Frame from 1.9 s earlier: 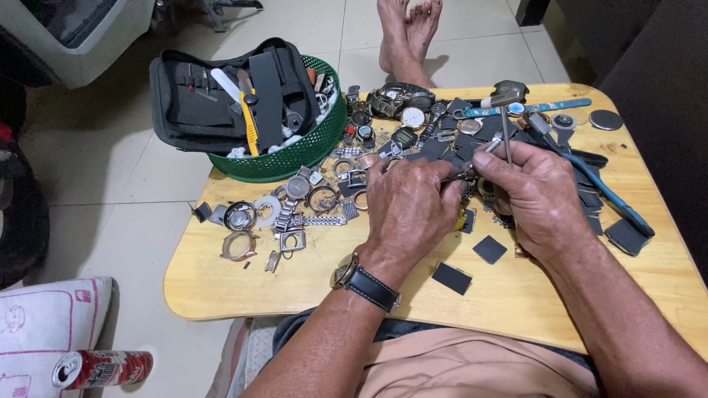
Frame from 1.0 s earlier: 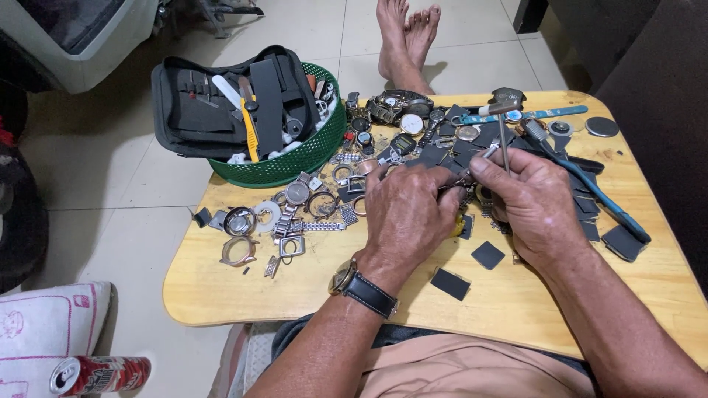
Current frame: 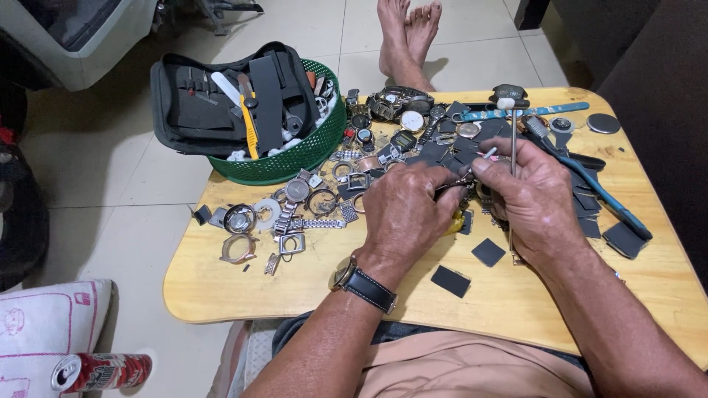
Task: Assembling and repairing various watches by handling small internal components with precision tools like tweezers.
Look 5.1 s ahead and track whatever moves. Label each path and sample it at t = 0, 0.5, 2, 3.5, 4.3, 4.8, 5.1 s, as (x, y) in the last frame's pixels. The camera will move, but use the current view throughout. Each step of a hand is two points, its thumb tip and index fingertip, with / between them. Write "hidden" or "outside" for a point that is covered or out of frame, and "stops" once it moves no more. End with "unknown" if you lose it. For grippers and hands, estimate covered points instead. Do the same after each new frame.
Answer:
small watchmaker's hammer: (513, 144) (517, 145) (496, 137) (477, 167) (491, 156) (499, 147) (518, 133)
left hand: (453, 191)/(450, 188) (453, 190)/(449, 187) (460, 180)/(456, 178) (467, 177)/(454, 179) (462, 183)/(455, 186) (457, 190)/(455, 189) (457, 189)/(449, 185)
right hand: (480, 168)/(484, 144) (481, 165)/(486, 144) (501, 154)/(487, 143) (467, 195)/(464, 185) (471, 176)/(467, 168) (470, 163)/(479, 169) (484, 155)/(484, 149)

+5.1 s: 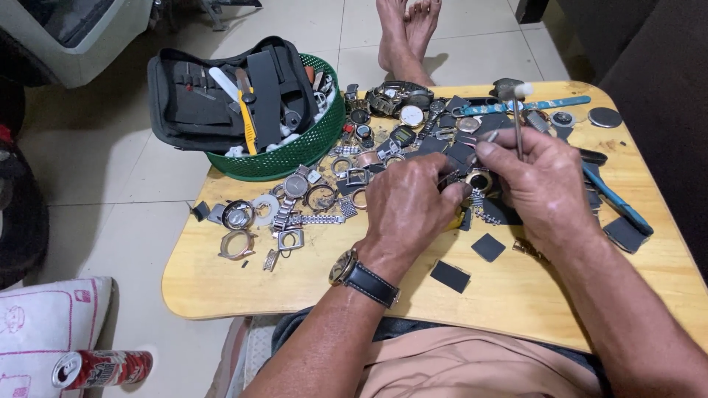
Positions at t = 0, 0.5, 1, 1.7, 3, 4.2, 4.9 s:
small watchmaker's hammer: (518, 130) (514, 144) (520, 143) (519, 144) (520, 146) (499, 147) (520, 145)
right hand: (483, 153)/(484, 147) (482, 155)/(482, 149) (486, 158)/(489, 149) (485, 161)/(487, 152) (485, 162)/(488, 154) (469, 169)/(479, 161) (527, 160)/(525, 159)

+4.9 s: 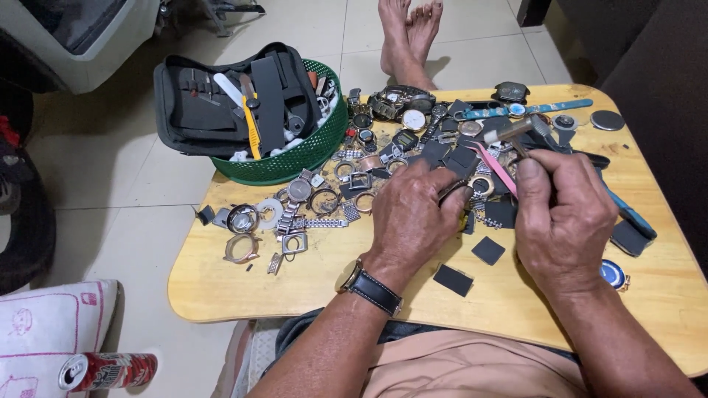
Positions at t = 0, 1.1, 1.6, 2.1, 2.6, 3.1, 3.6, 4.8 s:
small watchmaker's hammer: (520, 148) (481, 177) (491, 168) (507, 134) (478, 165) (475, 164) (463, 172) (486, 168)
dark metal link watch band: (451, 189) (454, 182) (456, 188) (452, 191) (448, 189) (440, 188) (428, 179) (455, 189)
left hand: (462, 192)/(456, 188) (471, 184)/(454, 184) (463, 188)/(457, 194) (458, 193)/(455, 187) (457, 190)/(447, 181) (442, 195)/(443, 154) (440, 168)/(437, 148) (445, 188)/(446, 180)
right hand: (527, 163)/(525, 162) (466, 198)/(462, 193) (483, 190)/(475, 172) (487, 159)/(488, 164) (468, 181)/(466, 193) (472, 180)/(472, 191) (464, 192)/(464, 189) (489, 187)/(473, 166)

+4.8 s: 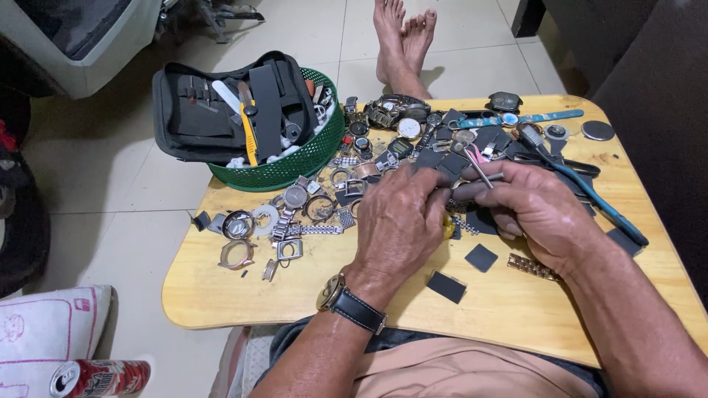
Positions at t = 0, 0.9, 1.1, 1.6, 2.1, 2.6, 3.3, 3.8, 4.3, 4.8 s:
small watchmaker's hammer: (481, 174) (491, 164) (499, 172) (488, 170) (504, 169) (515, 168) (519, 161) (509, 159) stops
silver pin punch: hidden hidden hidden hidden hidden hidden (495, 163) (481, 162) (478, 165) (475, 164)
dark metal link watch band: (451, 195) (441, 201) (446, 197) (447, 195) (446, 195) (444, 199) (441, 190) stops
left hand: (440, 194)/(442, 186) (444, 206)/(440, 204) (444, 201)/(440, 197) (444, 203)/(444, 196) (445, 204)/(451, 188) (446, 203)/(446, 195) (442, 194)/(443, 189) stops
right hand: (485, 193)/(469, 172) (489, 166)/(472, 173) (494, 181)/(470, 171) (481, 175)/(458, 178) (484, 182)/(477, 179) (490, 169)/(487, 179) (489, 161)/(488, 175) (472, 163)/(473, 160) stops

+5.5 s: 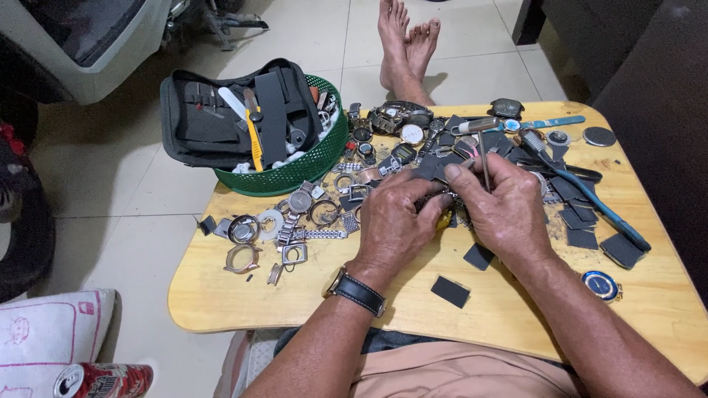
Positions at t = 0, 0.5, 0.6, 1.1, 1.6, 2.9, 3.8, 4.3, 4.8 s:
small watchmaker's hammer: (485, 161) (493, 163) (507, 162) (507, 165) (503, 166) (506, 167) (472, 149) (491, 157) (506, 169)
right hand: (449, 172)/(458, 180) (464, 168)/(464, 184) (480, 163)/(474, 179) (480, 165)/(479, 185) (475, 168)/(475, 183) (476, 169)/(476, 186) (443, 167)/(460, 183) (492, 162)/(475, 166) (510, 182)/(508, 162)

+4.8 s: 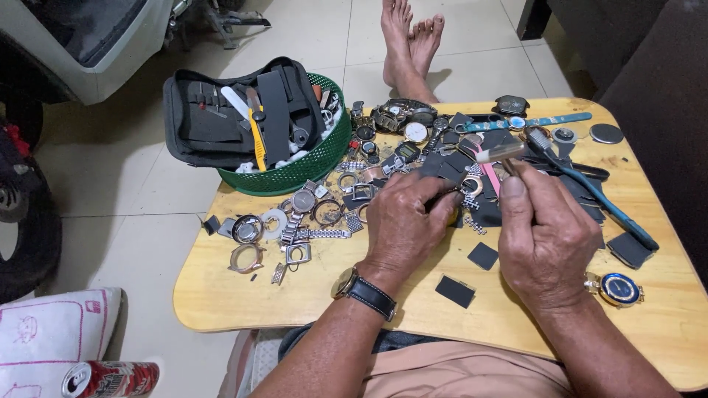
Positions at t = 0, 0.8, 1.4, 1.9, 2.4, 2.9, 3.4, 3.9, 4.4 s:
small watchmaker's hammer: (510, 168) (498, 162) (475, 176) (499, 161) (510, 155) stops
right hand: (514, 181)/(512, 161) (502, 175)/(501, 177) (461, 206)/(457, 192) (473, 179)/(472, 167) (485, 166)/(481, 164) (477, 174)/(488, 146) (475, 175)/(484, 152) (478, 178)/(487, 154) (473, 175)/(483, 149)

